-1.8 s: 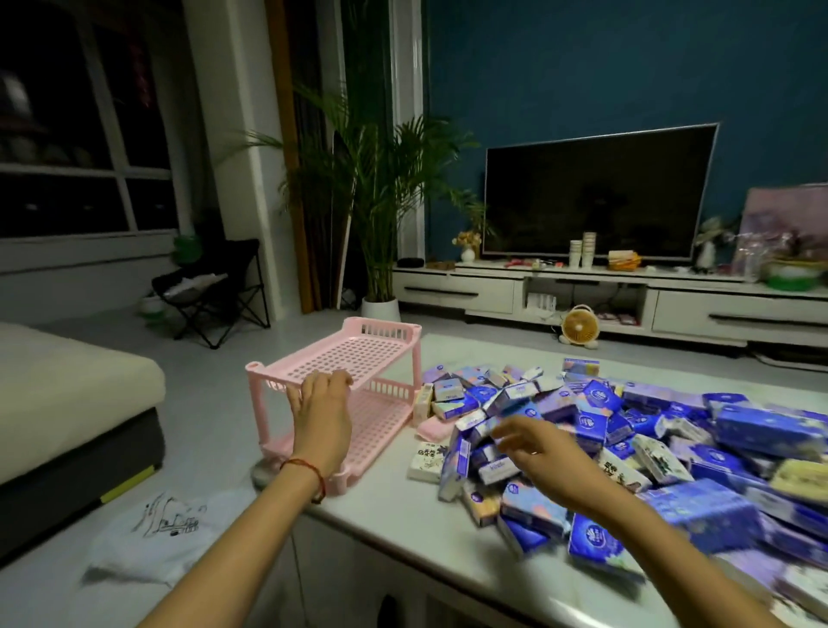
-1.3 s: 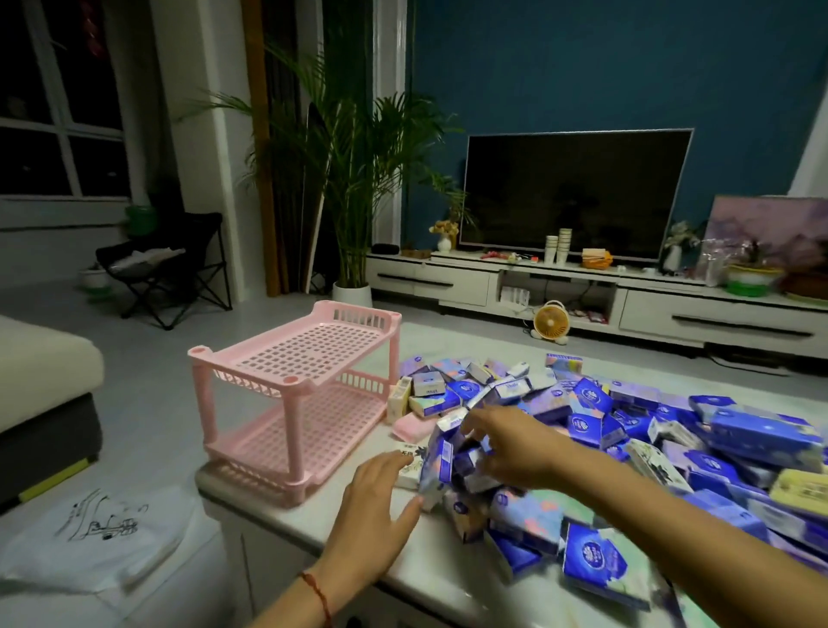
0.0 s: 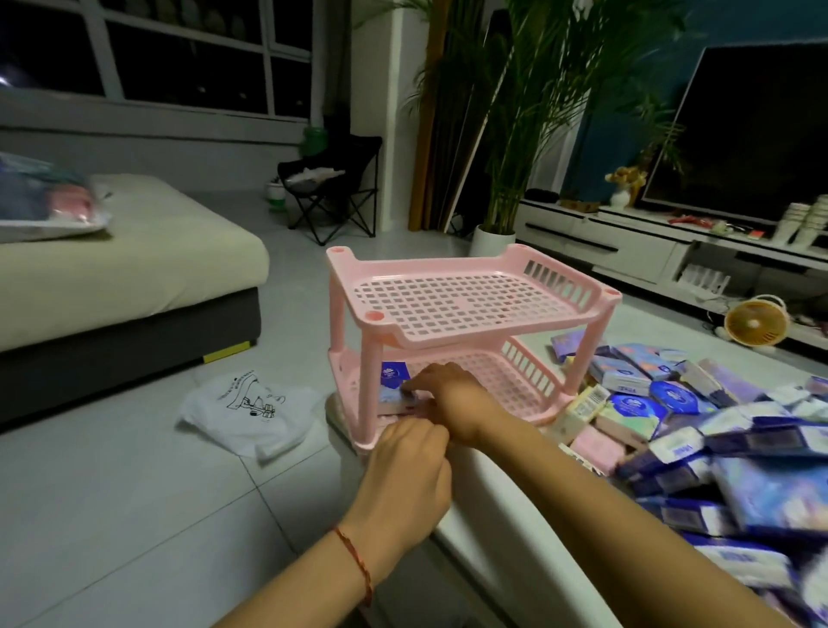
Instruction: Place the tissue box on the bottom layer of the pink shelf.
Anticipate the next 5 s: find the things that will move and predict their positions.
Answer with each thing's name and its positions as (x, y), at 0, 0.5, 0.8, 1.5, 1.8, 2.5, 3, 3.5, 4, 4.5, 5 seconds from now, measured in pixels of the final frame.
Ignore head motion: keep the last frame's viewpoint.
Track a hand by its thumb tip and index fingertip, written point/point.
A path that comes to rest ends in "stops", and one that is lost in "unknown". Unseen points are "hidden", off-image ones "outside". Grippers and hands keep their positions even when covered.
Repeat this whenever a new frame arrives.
blue and yellow tissue pack: hidden (749, 418) (740, 420) (432, 378) (424, 370) (415, 364) (425, 376) stops
light blue pastel tissue pack: (774, 492) (774, 492) (774, 492) (774, 492) (774, 492) (774, 492) (766, 490) (639, 433) (570, 468) (451, 423) (463, 398)
dark blue and purple tissue pack: hidden (736, 563) (736, 563) (736, 563) (736, 563) (736, 563) (736, 563) (736, 563) (693, 524) (452, 361) (458, 359)
left hand: (438, 463)/(448, 474) (615, 477)/(630, 448) (548, 433)/(546, 401) (432, 417)/(415, 369) (441, 449)/(406, 406) (469, 404)/(458, 349) (656, 505)/(674, 468) (633, 442)/(656, 448) (557, 454)/(572, 451) (429, 401)/(421, 402) (446, 384)/(437, 385)
right hand: (409, 406)/(401, 388) (730, 444)/(705, 394) (766, 404)/(749, 381) (441, 397)/(436, 367) (431, 382)/(437, 361) (491, 415)/(472, 391) outside/(756, 453) (655, 480)/(642, 405) (719, 524)/(711, 521) (463, 397)/(471, 376) (474, 352)/(464, 352)

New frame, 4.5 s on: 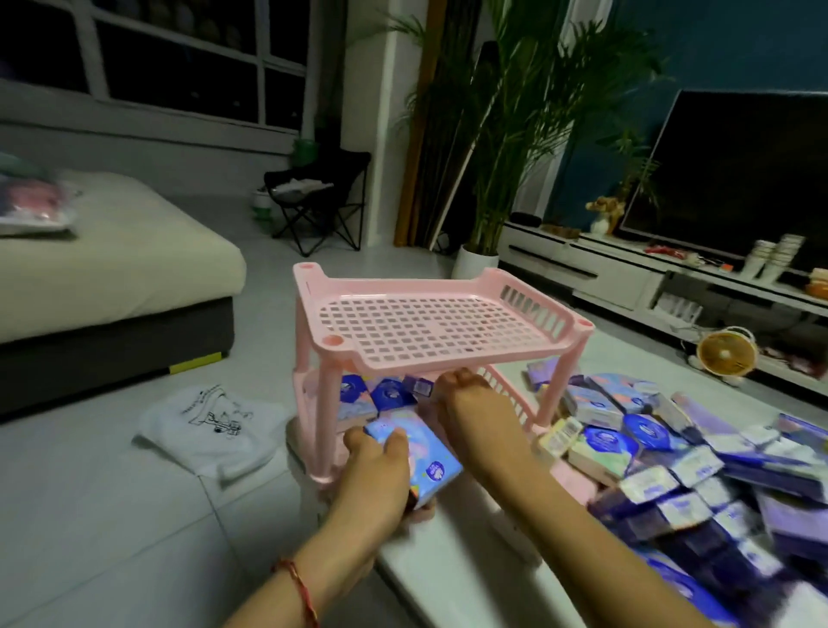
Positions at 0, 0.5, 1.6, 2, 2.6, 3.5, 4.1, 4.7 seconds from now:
pink two-tier plastic shelf: (433, 363) (433, 363) (433, 363) (433, 363) (443, 395) (443, 416) stops
light blue pastel tissue pack: (417, 454) (431, 427) (458, 382) (475, 399) (484, 417) (488, 427) stops
dark blue and purple tissue pack: (422, 387) (429, 384) (440, 414) stops
lilac floral tissue pack: hidden hidden hidden hidden hidden hidden outside (448, 534)
left hand: (395, 429)/(386, 430) (414, 411)/(404, 412) (414, 426)/(391, 378) (457, 471)/(421, 405) (432, 467)/(403, 410) (627, 564)/(625, 506) (725, 601)/(730, 577) (446, 525)/(459, 513)
right hand: (432, 425)/(440, 403) (447, 377)/(436, 376) (465, 392)/(476, 380) (457, 451)/(470, 457) (458, 453)/(455, 413) (668, 484)/(680, 488) (792, 505)/(819, 460) (656, 626)/(653, 574)

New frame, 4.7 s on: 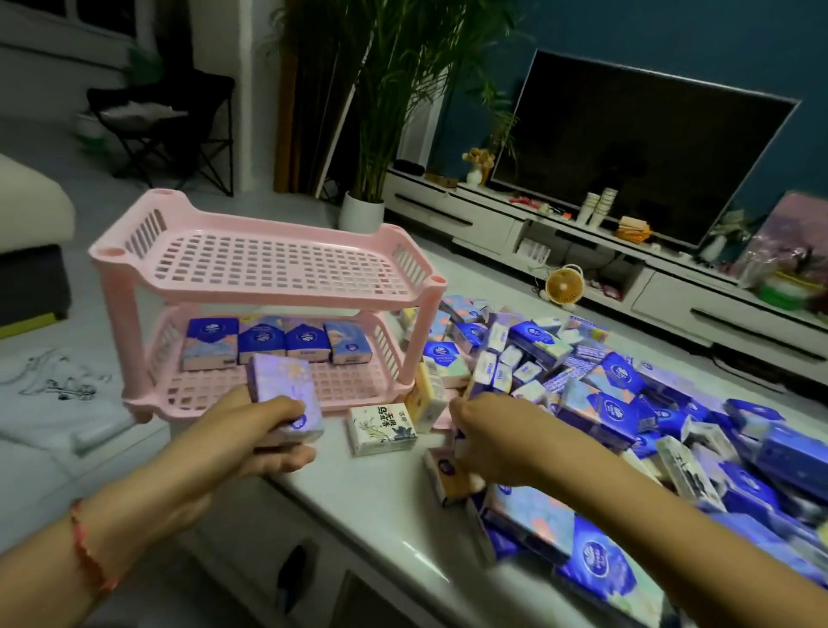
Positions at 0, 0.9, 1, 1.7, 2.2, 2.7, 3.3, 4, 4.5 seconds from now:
lilac floral tissue pack: (285, 396) (208, 373) (210, 366) (208, 367) stops
royal blue tissue pack: (463, 443) (252, 374) (255, 382) (264, 366) stops
lilac floral tissue pack: (526, 433) (526, 433) (526, 433) (526, 433) (522, 437) (481, 387) (359, 394) (326, 369) (318, 358)
light blue and coral tissue pack: (529, 518) (529, 518) (529, 518) (529, 518) (529, 518) (529, 518) (507, 502) (346, 346) (337, 355)
left hand: (298, 407)/(310, 397) (238, 402)/(234, 349) (237, 415)/(235, 350) (281, 409)/(267, 344) (434, 435)/(453, 402) (436, 399)/(476, 450) (358, 388)/(357, 429) (320, 363)/(321, 342) (330, 375)/(320, 343)
right hand: (455, 448)/(459, 419) (249, 387)/(253, 358) (253, 387)/(244, 359) (278, 408)/(257, 369) (514, 422)/(494, 384) (470, 387)/(485, 385) (509, 545)/(483, 433) (338, 345)/(361, 326) (336, 374)/(351, 355)

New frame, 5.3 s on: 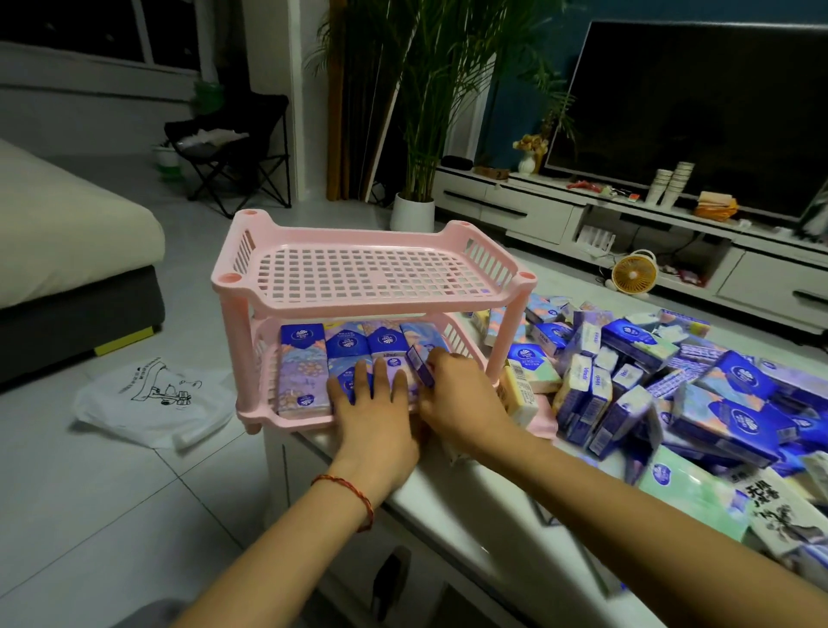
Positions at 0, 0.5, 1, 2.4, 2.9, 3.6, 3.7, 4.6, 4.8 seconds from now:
light blue and coral tissue pack: (422, 364) (419, 364) (430, 363) hidden hidden hidden (443, 372) stops
left hand: (411, 416)/(399, 356) (410, 419)/(396, 354) (419, 411)/(397, 357) (362, 355)/(333, 320) (353, 354)/(347, 329) (370, 369)/(359, 345) (385, 384)/(374, 364) (593, 502)/(599, 472) (593, 502)/(598, 475)
right hand: (409, 379)/(423, 364) (402, 377)/(409, 347) (421, 377)/(425, 345) (387, 339)/(399, 317) (367, 351)/(371, 320) (374, 394)/(379, 353) (386, 430)/(386, 375) (667, 597)/(589, 488) (639, 581)/(582, 486)

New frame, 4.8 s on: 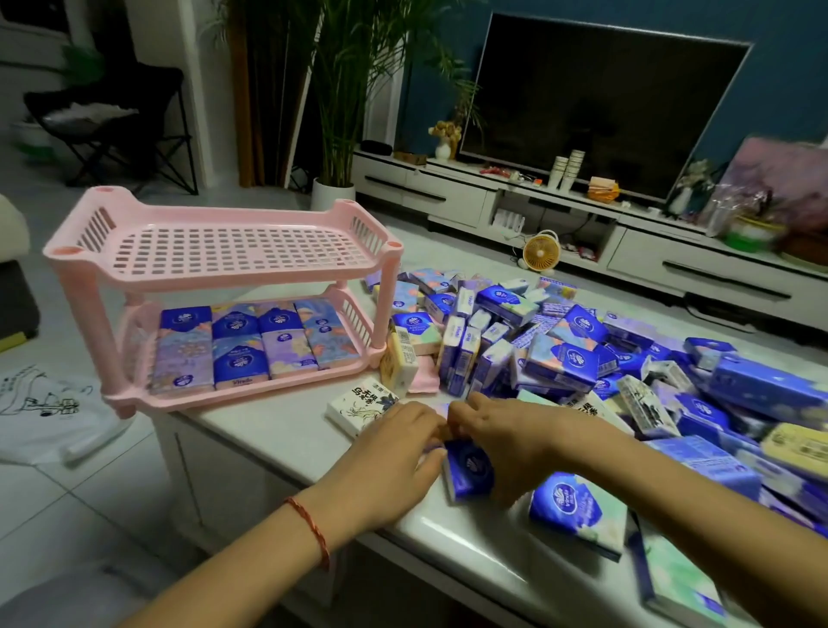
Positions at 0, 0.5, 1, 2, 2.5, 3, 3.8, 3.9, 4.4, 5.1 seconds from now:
blue and pale green tissue pack: (468, 469) (379, 376) (304, 362) (194, 317) (190, 317) (187, 317) stops
orange-yellow pastel tissue pack: hidden (443, 429) (442, 405) (254, 315) (238, 316) stops
mint green tissue pack: (510, 429) (510, 429) (510, 429) (510, 429) (510, 429) (510, 429) (510, 429) (510, 429) (510, 429) (503, 454)
lilac floral tissue pack: (490, 365) hidden hidden hidden hidden hidden (485, 376) (486, 377) (434, 386) (396, 398)
left hand: (451, 435)/(460, 414) (378, 372)/(377, 354) (318, 395)/(277, 337) (208, 367)/(195, 319) (199, 338)/(192, 297) (200, 333)/(191, 300) (400, 389)/(428, 375) (406, 394)/(434, 381) (423, 363)/(458, 375) (393, 392)/(406, 394)
right hand: (490, 494)/(451, 426) (412, 407)/(408, 352) (445, 422)/(429, 378) (252, 315)/(255, 303) (242, 315)/(235, 299) (233, 325)/(233, 300) (503, 379)/(478, 339) (512, 368)/(486, 339) (420, 408)/(432, 388) (498, 476)/(486, 423)

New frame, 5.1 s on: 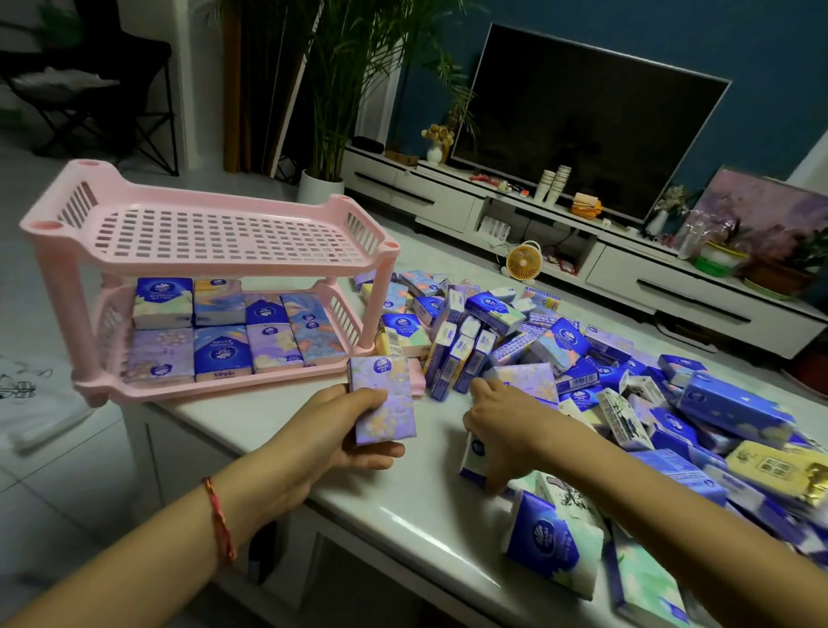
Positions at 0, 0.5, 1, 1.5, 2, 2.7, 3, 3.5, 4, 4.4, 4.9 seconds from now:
mint green tissue pack: (485, 460) (380, 366) (296, 290) (265, 299) stops
lilac floral tissue pack: (383, 399) (311, 353) (189, 305) (221, 303) (306, 293) hidden hidden hidden (311, 300) stops
blue tissue pack with round logo: hidden (447, 431) (447, 431) (447, 431) (447, 431) (447, 431) (447, 431) (447, 431) (447, 431) (438, 442) (429, 453)
pale purple floral tissue pack: (527, 383) (527, 383) (527, 383) (527, 383) (527, 383) (527, 383) (527, 383) (527, 383) (527, 383) (527, 383) (508, 393)
left hand: (381, 393)/(395, 396) (306, 342)/(318, 352) (179, 289)/(195, 313) (224, 280)/(229, 302) (269, 321)/(267, 292) (224, 315)/(222, 279) (223, 318)/(223, 286) (262, 323)/(271, 300) (382, 405)/(397, 400) (426, 441)/(435, 391) (441, 484)/(437, 408)
right hand: (478, 481)/(469, 428) (350, 370)/(361, 325) (270, 284)/(298, 261) (267, 293)/(257, 294) (331, 282)/(319, 287) (274, 315)/(272, 283) (268, 315)/(265, 286) (263, 334)/(261, 286) (452, 397)/(445, 385) (427, 469)/(411, 411) (524, 408)/(492, 355)

